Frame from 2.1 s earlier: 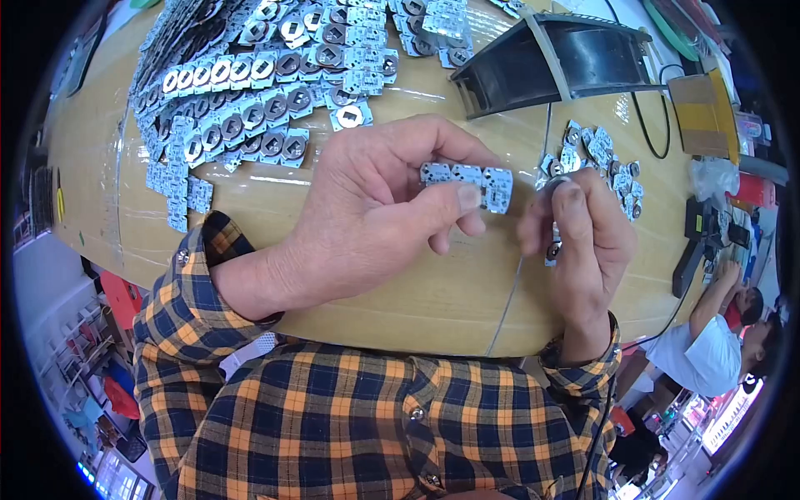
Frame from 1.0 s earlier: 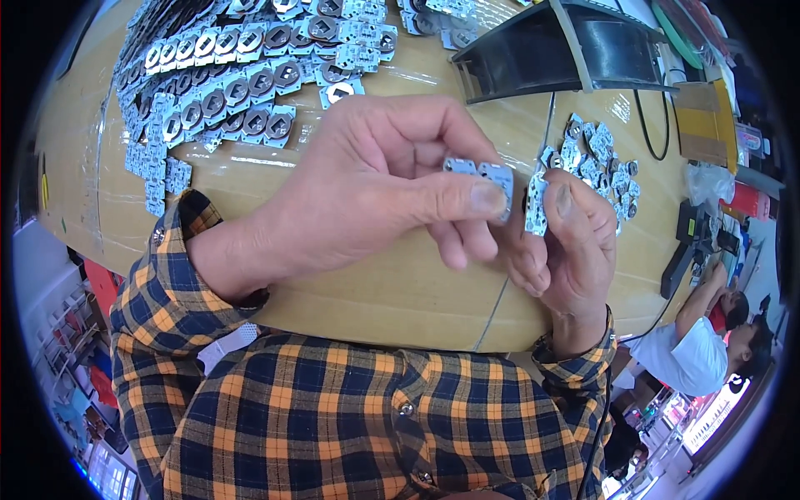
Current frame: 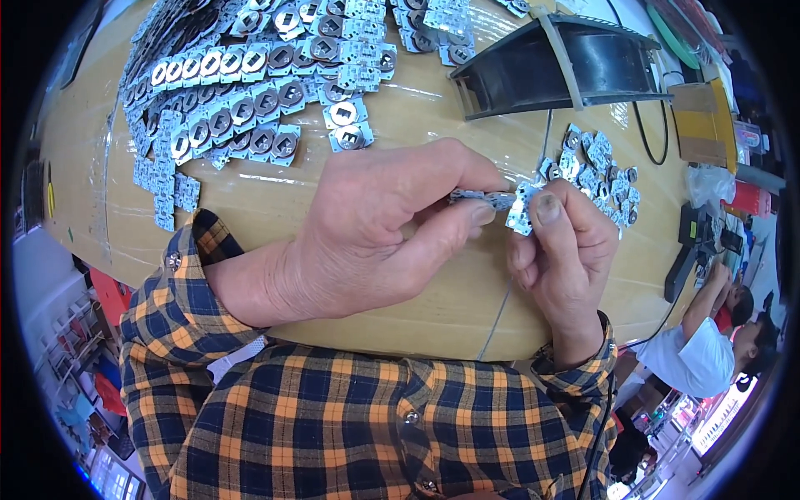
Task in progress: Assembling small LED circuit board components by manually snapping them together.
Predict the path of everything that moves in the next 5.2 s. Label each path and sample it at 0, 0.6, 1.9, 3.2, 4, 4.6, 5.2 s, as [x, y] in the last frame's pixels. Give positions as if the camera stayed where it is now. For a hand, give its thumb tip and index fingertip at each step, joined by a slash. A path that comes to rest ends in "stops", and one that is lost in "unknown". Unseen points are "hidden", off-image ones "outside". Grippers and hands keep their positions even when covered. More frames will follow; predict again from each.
short light-blue circuit board strip: [481, 197] [483, 198] [495, 215] [492, 200] [494, 197] [495, 217] [502, 222]
small light-blue circuit board: hidden hidden hidden [514, 211] [529, 216] [529, 217] [482, 280]
left hand: [467, 211]/[488, 184] [458, 207]/[486, 183] [493, 226]/[498, 200] [474, 210]/[490, 186] [486, 197]/[496, 185] [486, 227]/[491, 218] [485, 220]/[493, 209]
right hand: [544, 191]/[526, 229] [538, 194]/[522, 232] [546, 219]/[524, 245] [532, 193]/[511, 229] [554, 192]/[545, 216] [545, 192]/[550, 221] [537, 208]/[522, 235]

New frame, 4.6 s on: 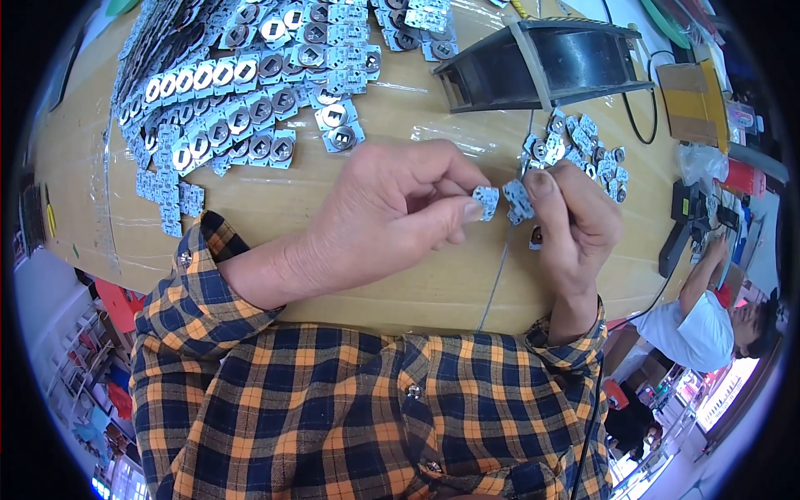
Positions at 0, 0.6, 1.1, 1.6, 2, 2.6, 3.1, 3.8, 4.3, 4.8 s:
short light-blue circuit board strip: [485, 203] [492, 207] [504, 216] [504, 204] hidden hidden hidden hidden hidden hidden
long light-blue circuit board strip: hidden hidden hidden hidden hidden [343, 15] [399, 238] [426, 273] [459, 244] [458, 224]
small light-blue circuit board: [518, 201] [474, 262] [474, 262] [474, 262] [474, 262] hidden hidden hidden hidden hidden
silver coin cell battery: hidden hidden hidden hidden hidden hidden [513, 195] [510, 249] hidden hidden
left hand: [477, 213]/[481, 203] [475, 206]/[483, 195] [493, 211]/[493, 212] [477, 225]/[479, 192] [475, 214]/[468, 196] [345, 64]/[322, 12] [340, 286]/[379, 203] [366, 296]/[425, 241] [411, 275]/[452, 221] [472, 226]/[462, 225]
right hand: [532, 176]/[539, 203] [524, 194]/[512, 218] [526, 188]/[504, 231] [530, 184]/[517, 224] [531, 210]/[533, 216] [544, 169]/[547, 179] [529, 186]/[509, 211] [525, 241]/[512, 260] [529, 221]/[519, 241] [508, 216]/[509, 230]

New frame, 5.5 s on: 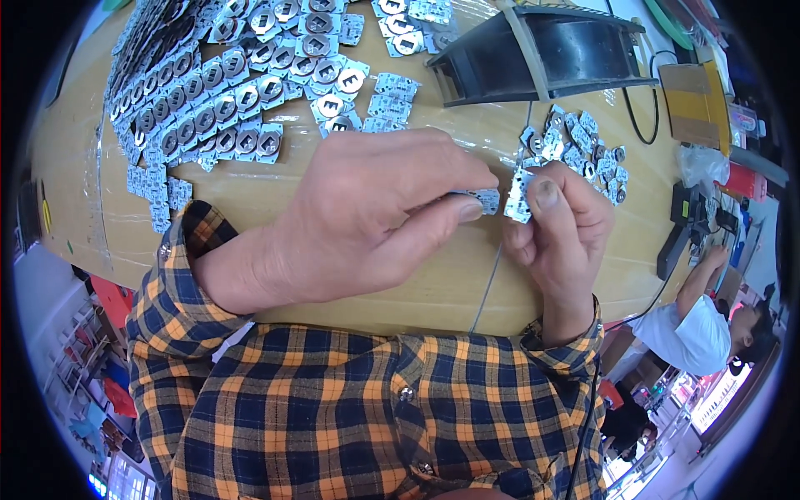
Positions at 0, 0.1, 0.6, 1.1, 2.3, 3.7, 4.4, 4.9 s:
long light-blue circuit board strip: [475, 199] [487, 204] [482, 193] [484, 196] [446, 198] [483, 194] hidden hidden
small light-blue circuit board: [519, 196] [511, 200] [502, 201] [506, 197] hidden hidden hidden hidden
small light-blue circuit board: hidden hidden hidden hidden [524, 199] [510, 205] [500, 212] [503, 214]
left hand: [458, 206]/[485, 183] [453, 202]/[489, 181] [445, 189]/[474, 172] [453, 198]/[477, 183] [473, 213]/[493, 164] [456, 200]/[490, 175] [445, 198]/[479, 181] [456, 210]/[488, 195]
right hand: [539, 182]/[519, 214] [533, 186]/[516, 210] [521, 192]/[506, 216] [524, 176]/[515, 211] [545, 180]/[527, 224] [527, 196]/[515, 211] [507, 199]/[501, 211] [520, 184]/[508, 217]

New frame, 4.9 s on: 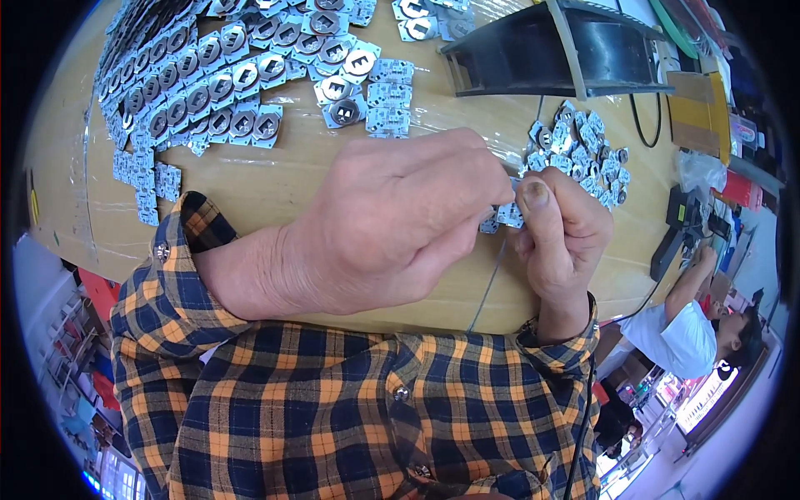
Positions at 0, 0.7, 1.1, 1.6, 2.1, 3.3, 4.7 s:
long light-blue circuit board strip: hidden [456, 185] [458, 185] [467, 199] [468, 194] [472, 187] [504, 201]
small light-blue circuit board: [510, 210] [537, 170] hidden hidden hidden hidden hidden
left hand: [464, 204]/[500, 191] [465, 192]/[494, 167] [479, 197]/[494, 171] [480, 199]/[485, 173] [501, 210]/[505, 184] [478, 202]/[500, 175] [478, 204]/[512, 179]
right hand: [528, 181]/[515, 213] [561, 164]/[557, 189] [547, 187]/[541, 201] [505, 214]/[508, 215] [552, 190]/[528, 222] [559, 178]/[547, 200] [541, 186]/[527, 221]

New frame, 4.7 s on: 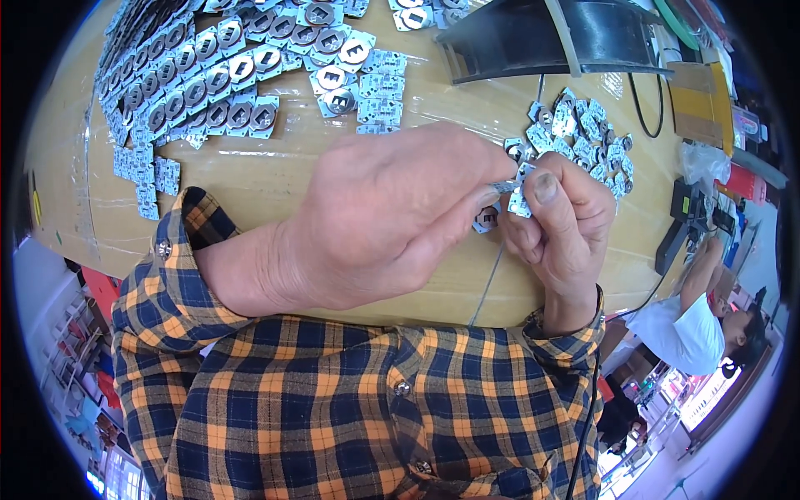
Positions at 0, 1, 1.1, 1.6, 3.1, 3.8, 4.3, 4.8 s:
long light-blue circuit board strip: [502, 187] [509, 196] [508, 196] [497, 195] [498, 196] [505, 195] [504, 184] [485, 151]
small light-blue circuit board: hidden hidden hidden hidden hidden [521, 203] [525, 199] [512, 162]
left hand: [476, 191]/[510, 164] [475, 199]/[516, 173] [477, 204]/[519, 180] [469, 198]/[509, 176] [485, 195]/[490, 172] [480, 199]/[510, 176] [468, 184]/[505, 160] [463, 158]/[487, 135]
right hand: [541, 173]/[528, 210] [546, 169]/[532, 208] [547, 168]/[532, 207] [546, 172]/[531, 212] [528, 197]/[512, 206] [541, 179]/[520, 212] [545, 177]/[528, 215] [523, 158]/[518, 182]

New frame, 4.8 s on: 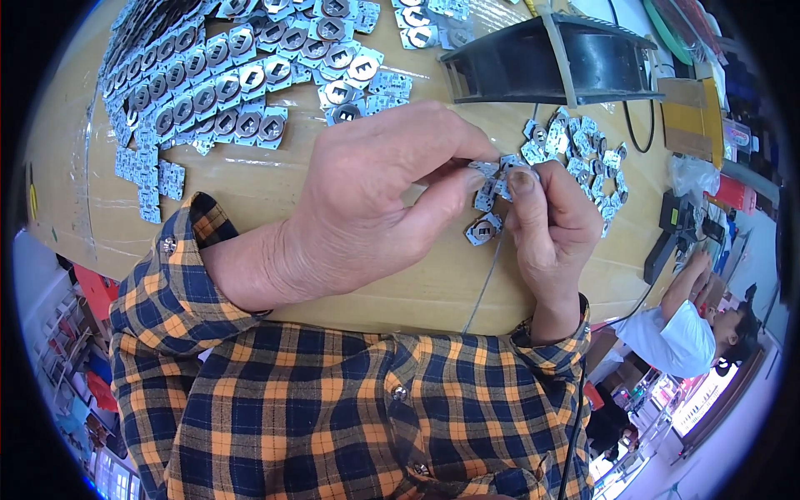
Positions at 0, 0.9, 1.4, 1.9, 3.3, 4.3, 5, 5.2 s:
long light-blue circuit board strip: [484, 169] [488, 168] [497, 179] [513, 179] [503, 204] [517, 205] stops
small light-blue circuit board: [508, 177] [528, 181] [516, 180] [523, 191] [522, 196] hidden hidden hidden
left hand: [462, 174]/[487, 154] [471, 175]/[490, 152] [480, 181]/[504, 160] [490, 177]/[508, 165] [483, 204]/[511, 193] [497, 205]/[514, 181] [499, 215]/[511, 198] [499, 213]/[510, 196]
right hand: [519, 174]/[513, 197] [546, 164]/[531, 204] [538, 159]/[519, 204] [543, 166]/[528, 217] [549, 176]/[531, 212] [548, 192]/[532, 214] [547, 188]/[526, 231] [546, 184]/[528, 228]

